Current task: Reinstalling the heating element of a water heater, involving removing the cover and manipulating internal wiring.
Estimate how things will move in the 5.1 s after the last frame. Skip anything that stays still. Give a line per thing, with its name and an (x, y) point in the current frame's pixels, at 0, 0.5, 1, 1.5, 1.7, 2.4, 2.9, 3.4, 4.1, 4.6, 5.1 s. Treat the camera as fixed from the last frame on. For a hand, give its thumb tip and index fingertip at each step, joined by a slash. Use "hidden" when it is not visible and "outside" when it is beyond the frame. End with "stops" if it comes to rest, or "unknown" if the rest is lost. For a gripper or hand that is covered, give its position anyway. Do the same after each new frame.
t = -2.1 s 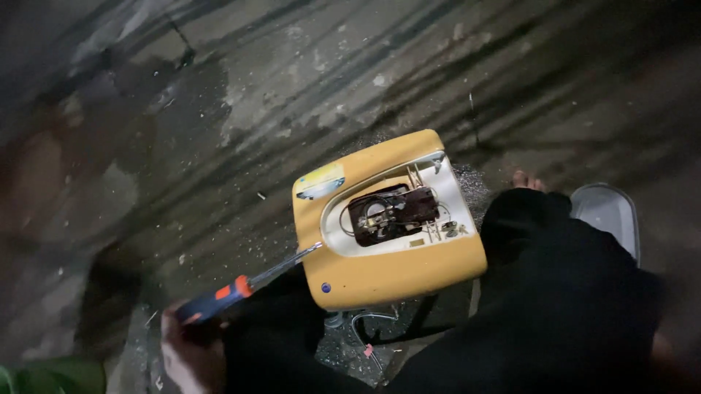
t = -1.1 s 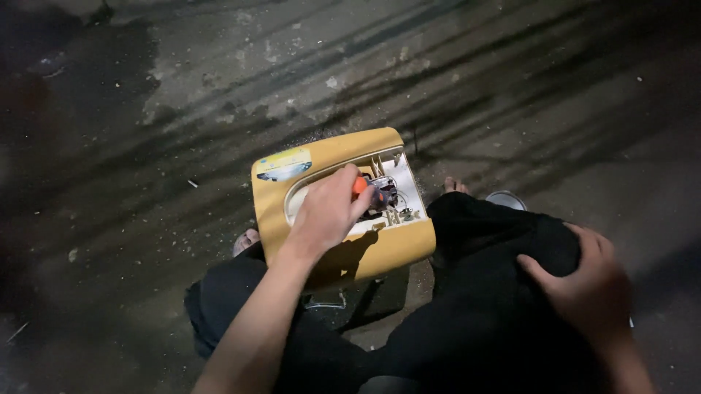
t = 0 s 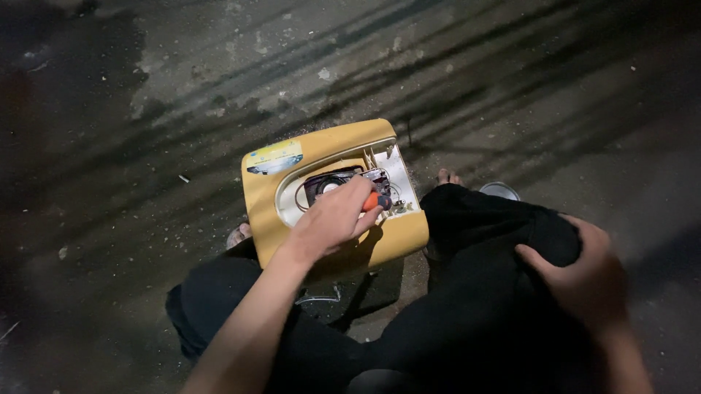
orange and blue screwdriver: (379, 202) (376, 195) (382, 203) (396, 187) (438, 174) (430, 168) (434, 172) (430, 171) (431, 166) (431, 167) (430, 175)
left hand: (378, 206)/(364, 205) (377, 192)/(356, 192) (385, 203)/(370, 202) (410, 189)/(389, 178) (439, 164)/(423, 160) (435, 170)/(421, 155) (441, 174)/(430, 156) (435, 174)/(429, 154) (438, 176)/(434, 146) (434, 172)/(428, 153) (434, 179)/(426, 158)
right hand: (523, 253)/(559, 220) (519, 246)/(551, 218) (532, 243)/(542, 220) (492, 223)/(509, 189) (418, 196)/(431, 173) (413, 183)/(424, 181) (420, 191)/(441, 185) (422, 182)/(422, 184) (424, 176)/(427, 182) (414, 185)/(422, 184) (420, 184)/(422, 189)

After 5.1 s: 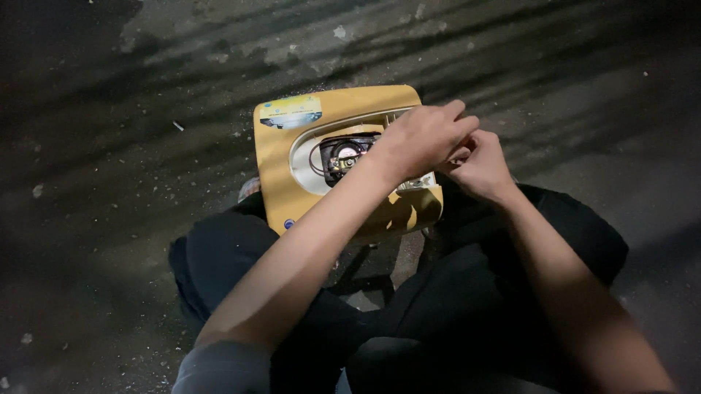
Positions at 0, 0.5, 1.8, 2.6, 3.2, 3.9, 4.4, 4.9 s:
orange and blue screwdriver: (461, 148) (460, 133) (460, 132) (459, 133) (466, 137) (464, 141) (454, 135) (451, 131)
left hand: (465, 152)/(460, 129) (469, 146)/(463, 113) (468, 146)/(466, 110) (467, 141)/(467, 109) (470, 144)/(472, 118) (469, 144)/(470, 123) (463, 153)/(463, 112) (467, 149)/(466, 112)
right hand: (447, 157)/(450, 161) (446, 150)/(441, 153) (432, 151)/(452, 140) (444, 147)/(449, 133) (432, 154)/(452, 136) (430, 150)/(451, 126) (429, 157)/(454, 113) (429, 155)/(458, 103)

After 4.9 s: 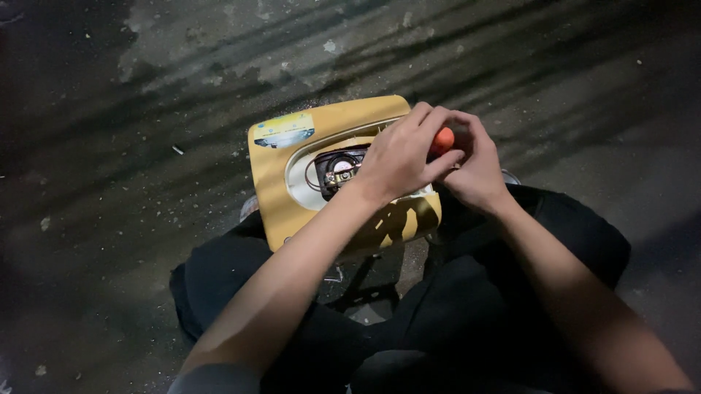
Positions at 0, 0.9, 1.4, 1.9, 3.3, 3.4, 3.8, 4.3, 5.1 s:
orange and blue screwdriver: (440, 142) (435, 137) (440, 145) (424, 152) (408, 157) (409, 155) (401, 156) (398, 157) (319, 131)
left hand: (458, 159)/(454, 123) (452, 154)/(444, 127) (459, 162)/(444, 128) (450, 158)/(417, 136) (412, 163)/(412, 137) (417, 161)/(405, 142) (418, 153)/(391, 144) (404, 168)/(400, 141) (341, 127)/(318, 115)
right hand: (422, 166)/(446, 114) (423, 171)/(453, 102) (423, 170)/(438, 114) (413, 187)/(419, 190) (401, 193)/(416, 183) (403, 189)/(415, 182) (403, 186)/(413, 184) (406, 188)/(416, 186) (464, 156)/(463, 148)

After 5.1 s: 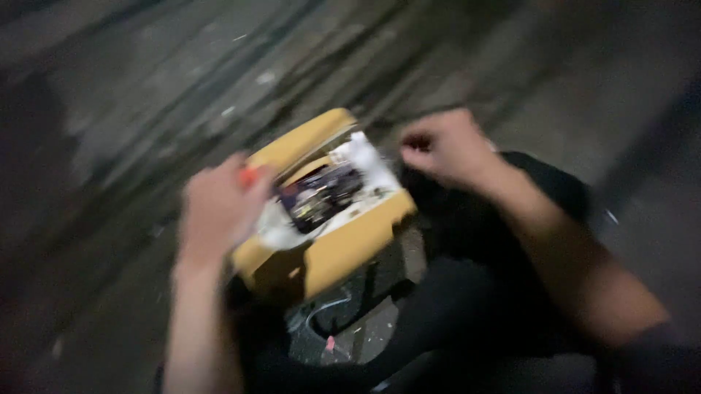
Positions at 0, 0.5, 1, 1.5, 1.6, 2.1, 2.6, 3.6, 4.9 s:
orange and blue screwdriver: (254, 178) (261, 207) (267, 231) (352, 181) (349, 180) (355, 182) (362, 183) (405, 159) (385, 163)
right hand: (403, 150)/(399, 142) (526, 252)/(518, 250) (505, 217)/(506, 213) (605, 170)/(604, 160) (607, 159)/(599, 158) (552, 179)/(547, 175) (545, 178)/(539, 172) (402, 169)/(409, 156) (382, 187)/(380, 169)

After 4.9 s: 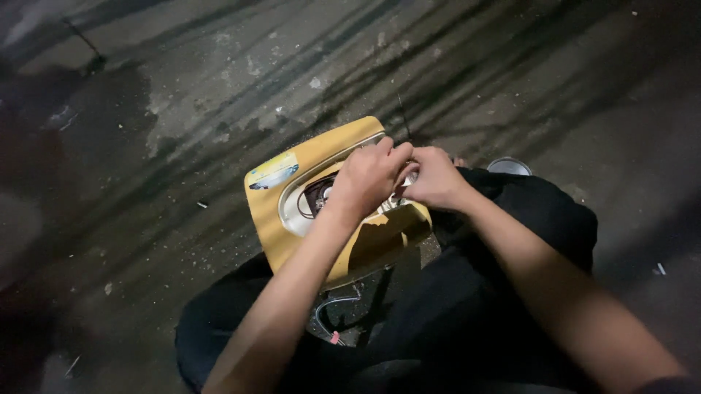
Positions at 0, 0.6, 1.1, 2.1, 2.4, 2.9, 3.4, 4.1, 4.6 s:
orange and blue screwdriver: (403, 170) (411, 157) stops
left hand: (411, 166)/(400, 155) (416, 151)/(407, 140) (421, 157)/(401, 135) (419, 158)/(398, 140) (415, 158)/(402, 145) (415, 161)/(407, 144) (420, 159)/(397, 140) (415, 164)/(403, 143) (415, 163)/(398, 137)
right hand: (398, 191)/(398, 174) (397, 175)/(397, 163) (397, 176)/(393, 134) (392, 178)/(391, 131) (402, 181)/(391, 126) (402, 185)/(389, 112) (399, 182)/(395, 120) (398, 185)/(390, 122) (395, 187)/(388, 127)

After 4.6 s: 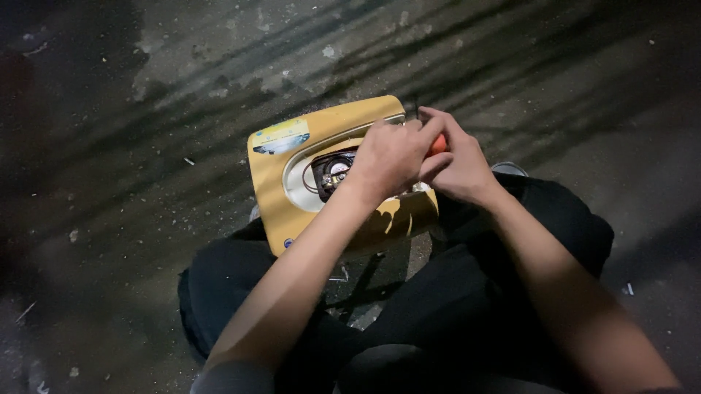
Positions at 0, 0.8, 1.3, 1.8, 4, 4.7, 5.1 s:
orange and blue screwdriver: (437, 146) (435, 142) (433, 144) (425, 144) hidden (306, 162) (295, 160)
left hand: (447, 153)/(433, 123) (452, 152)/(431, 116) (445, 153)/(432, 120) (441, 151)/(419, 133) unknown
right hand: (420, 174)/(423, 110) (420, 169)/(424, 107) (418, 174)/(420, 107) (417, 180)/(421, 136) (499, 247)/(502, 239) (582, 197)/(596, 176) (404, 189)/(404, 179)

